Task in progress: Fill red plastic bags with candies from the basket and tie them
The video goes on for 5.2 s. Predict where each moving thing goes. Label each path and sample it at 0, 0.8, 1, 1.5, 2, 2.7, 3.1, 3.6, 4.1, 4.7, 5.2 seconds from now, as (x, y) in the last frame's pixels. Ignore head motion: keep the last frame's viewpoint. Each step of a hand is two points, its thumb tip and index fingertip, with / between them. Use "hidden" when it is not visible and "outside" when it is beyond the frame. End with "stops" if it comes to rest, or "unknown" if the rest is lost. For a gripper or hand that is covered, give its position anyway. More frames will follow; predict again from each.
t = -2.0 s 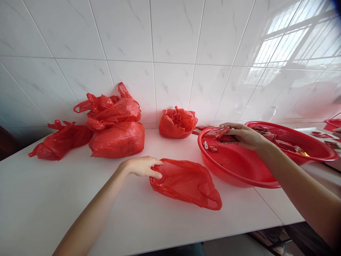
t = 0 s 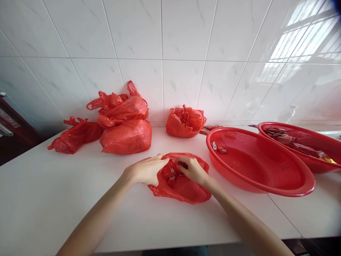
red plastic bag: (180, 181) (176, 173) (175, 165) (172, 156) (171, 154) (166, 164) (168, 161) (166, 160) (167, 146) (166, 149) (171, 156)
handful of wrapped candies: (174, 174) (177, 172) (174, 166) (174, 160) hidden hidden hidden hidden hidden hidden hidden
left hand: (155, 183)/(171, 163) (147, 172)/(154, 170) (146, 164)/(154, 156) (139, 152)/(152, 134) (136, 140)/(145, 128) (134, 124)/(133, 115) (176, 129)/(175, 112) (180, 117)/(180, 110) (159, 123)/(151, 102) (158, 135)/(159, 127) (169, 129)/(173, 129)
right hand: (178, 166)/(173, 166) (204, 178)/(192, 165) (208, 165)/(191, 157) (204, 157)/(194, 147) (211, 143)/(206, 139) (207, 119)/(204, 118) (185, 133)/(179, 123) (181, 133)/(180, 121) (186, 123)/(183, 126) (186, 123)/(186, 129) (175, 137)/(179, 140)

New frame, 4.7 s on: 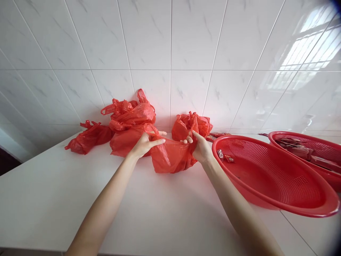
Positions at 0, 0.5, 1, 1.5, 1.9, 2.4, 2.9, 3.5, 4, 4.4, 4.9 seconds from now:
red plastic bag: (172, 154) (176, 161) (178, 167) (176, 167) (175, 169) (173, 167) (171, 167) (174, 175) (172, 169) (172, 168) (170, 168)
left hand: (165, 140)/(166, 133) (175, 135)/(179, 135) (174, 144)/(172, 150) (179, 146)/(181, 135) (173, 146)/(176, 148) (172, 140)/(170, 147) (167, 139)/(170, 136) (177, 165)/(186, 155) (170, 147)/(175, 140) (163, 141)/(164, 135) (159, 143)/(158, 138)
right hand: (192, 130)/(192, 136) (181, 143)/(185, 146) (177, 149)/(174, 143) (179, 137)/(183, 148) (179, 149)/(180, 148) (176, 148)/(174, 139) (179, 149)/(180, 152) (182, 157)/(180, 156) (186, 159)/(186, 159) (187, 164)/(186, 163) (193, 175)/(190, 177)

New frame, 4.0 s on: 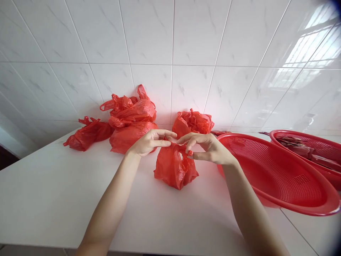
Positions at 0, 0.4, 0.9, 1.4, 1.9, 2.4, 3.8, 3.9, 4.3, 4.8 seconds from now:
red plastic bag: (175, 167) (175, 166) (172, 166) (172, 164) (178, 170) (167, 172) (88, 138) (84, 136) (92, 135) (100, 134)
left hand: (172, 144)/(177, 137) (164, 138)/(166, 132) (160, 140)/(159, 135) (167, 130)/(167, 130) (182, 134)/(185, 142) (172, 126)/(170, 135) unknown
right hand: (189, 157)/(189, 156) (189, 162)/(189, 161) (196, 173)/(193, 175) (183, 142)/(186, 141) (180, 137)/(185, 138) (166, 160)/(163, 155) (191, 144)/(186, 141) (197, 144)/(191, 143) (213, 154)/(204, 149) (218, 175)/(206, 163)

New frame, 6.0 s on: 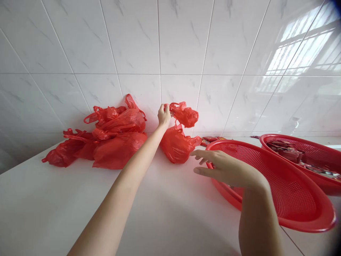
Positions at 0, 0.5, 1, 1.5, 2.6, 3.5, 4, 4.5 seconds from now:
red plastic bag: (185, 115) (180, 133) (179, 150) (167, 154) (148, 190) (156, 182) (167, 193) (170, 195)
left hand: (168, 105)/(172, 107) (163, 118)/(160, 125) (155, 132)/(159, 135) (131, 143)/(135, 131) (140, 180)/(139, 192) (132, 196)/(141, 181) (156, 206)/(157, 191) (153, 205)/(155, 195)
right hand: (197, 169)/(191, 157) (197, 135)/(202, 122) (196, 137)/(197, 137) (197, 150)/(192, 142) (172, 180)/(167, 185) (187, 180)/(180, 165) (180, 198)/(174, 197) (191, 213)/(182, 180)

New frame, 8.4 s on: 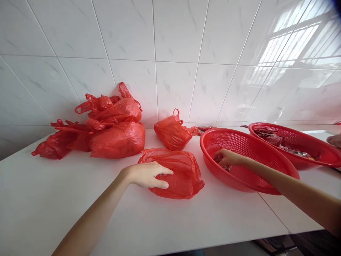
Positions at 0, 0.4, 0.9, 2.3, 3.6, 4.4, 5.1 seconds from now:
red plastic bag: (174, 174) (173, 174) (168, 172) (166, 164) (159, 155) (159, 152) (165, 146)
small handful of wrapped candies: (219, 146) (217, 139) (164, 170) (166, 167) hidden hidden hidden
left hand: (168, 186)/(172, 173) (163, 177)/(165, 166) (154, 184)/(146, 181) (147, 163)/(146, 153) (167, 128)/(167, 128) (159, 120)/(161, 125) (145, 126)/(137, 105)

